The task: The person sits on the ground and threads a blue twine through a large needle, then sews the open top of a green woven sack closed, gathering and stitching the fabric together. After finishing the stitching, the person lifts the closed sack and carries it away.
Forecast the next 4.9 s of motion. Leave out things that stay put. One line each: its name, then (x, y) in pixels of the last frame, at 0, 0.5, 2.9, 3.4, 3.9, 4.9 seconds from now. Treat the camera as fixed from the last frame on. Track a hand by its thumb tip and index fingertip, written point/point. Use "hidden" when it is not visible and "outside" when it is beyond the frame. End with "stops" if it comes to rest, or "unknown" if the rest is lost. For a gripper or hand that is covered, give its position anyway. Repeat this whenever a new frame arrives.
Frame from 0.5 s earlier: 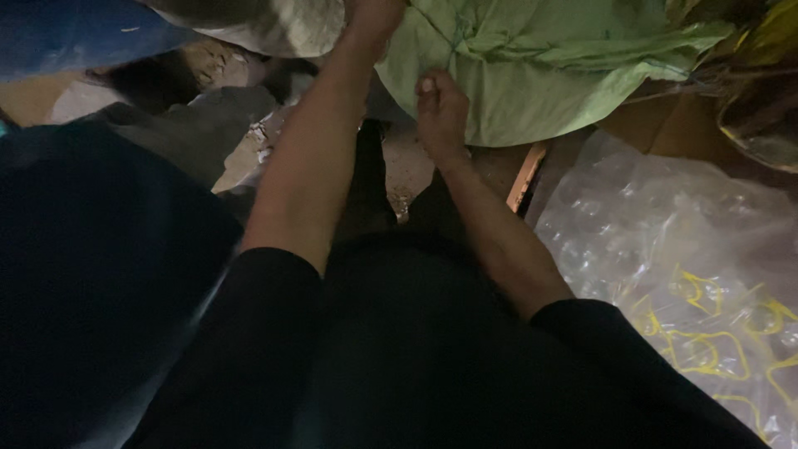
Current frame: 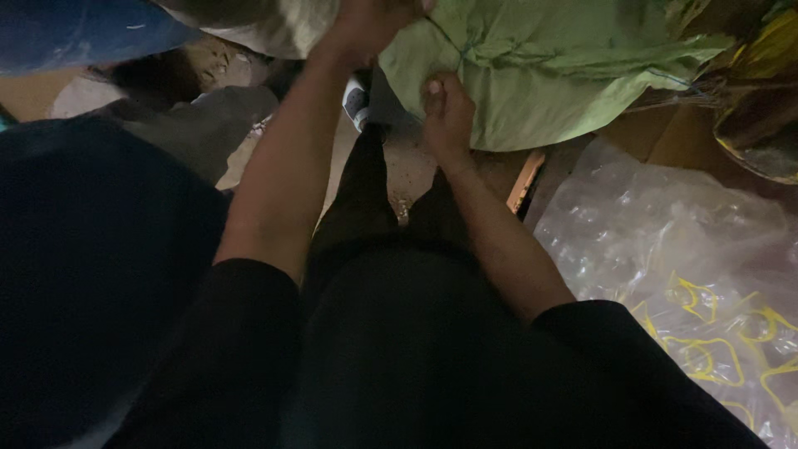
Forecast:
green woven sack: (530, 69) hidden (526, 60) (540, 59) (516, 73) (546, 87)
blue twine: (456, 47) (466, 42) (441, 60) hidden hidden hidden
right hand: (436, 80)/(430, 89) (439, 81)/(432, 91) outside/(458, 0) (483, 3)/(470, 20) outside (509, 12)/(493, 22)

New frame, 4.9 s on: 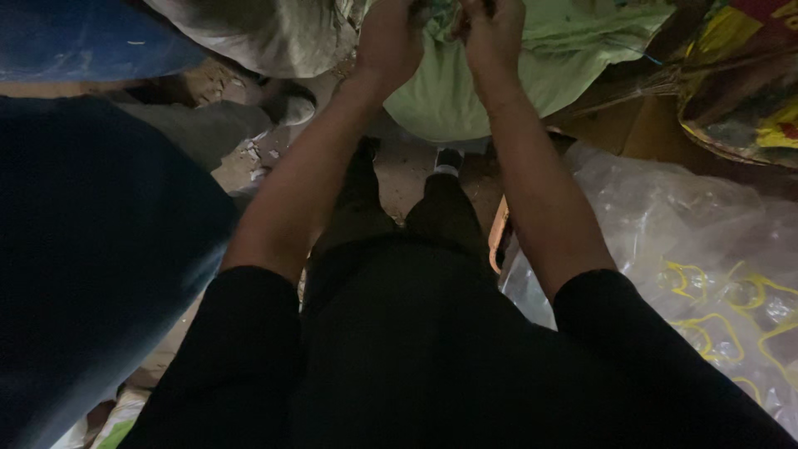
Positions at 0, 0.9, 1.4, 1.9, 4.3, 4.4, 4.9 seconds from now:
green woven sack: (511, 62) hidden hidden hidden (470, 42) (500, 39) (500, 39)
large sewing needle: hidden (392, 74) (404, 62) (385, 54) hidden hidden (433, 55)
blue twine: hidden (410, 60) hidden hidden hidden hidden (389, 20)
right hand: outside/(458, 5) (402, 101)/(404, 104) (395, 103)/(397, 94) (384, 65)/(378, 69) outside outside/(412, 4) (429, 74)/(431, 79)

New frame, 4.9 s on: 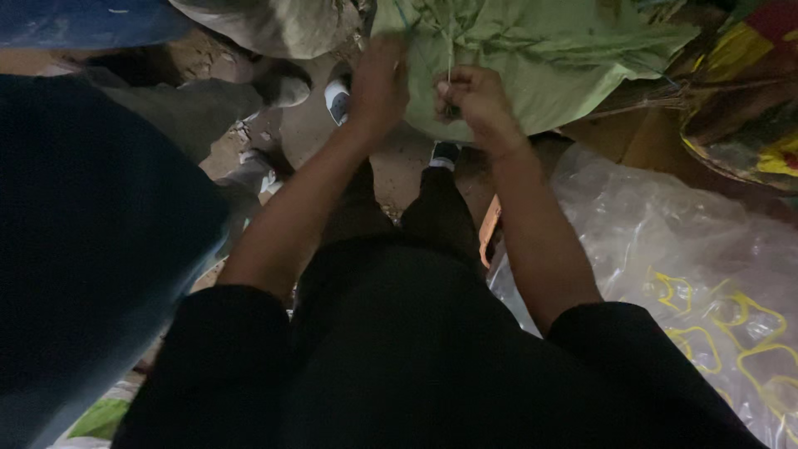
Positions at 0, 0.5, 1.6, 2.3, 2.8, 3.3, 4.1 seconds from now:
green woven sack: (524, 56) (516, 65) (521, 56) (501, 62) (479, 70) (519, 61) (513, 68)
large sewing needle: (450, 60) hidden hidden (389, 43) hidden hidden (391, 18)
blue twine: (407, 20) (437, 29) (430, 23) (415, 28) hidden hidden (430, 24)
left hand: (401, 61)/(405, 48) (413, 9)/outside outside/(398, 5) (381, 58)/(372, 51) (410, 20)/outside (421, 5)/outside outside/(392, 8)
right hand: (445, 79)/(446, 84) outside (457, 35)/(436, 47) (458, 94)/(454, 95) unknown

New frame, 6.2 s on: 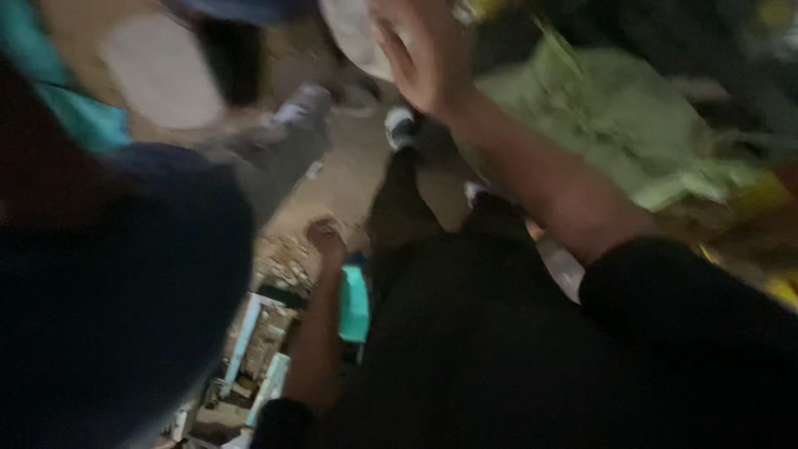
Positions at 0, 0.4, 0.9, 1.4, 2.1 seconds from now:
green woven sack: (592, 125) (592, 125) (560, 143) (489, 185) (450, 195)
left hand: (330, 219)/(329, 207) (405, 233)/(395, 229) (434, 312)/(427, 309) (435, 325)/(431, 324) (475, 283)/(476, 280)
right hand: (417, 67)/(420, 54) (683, 196)/(734, 157) (616, 178)/(628, 162) (516, 207)/(516, 211) (425, 259)/(423, 261)

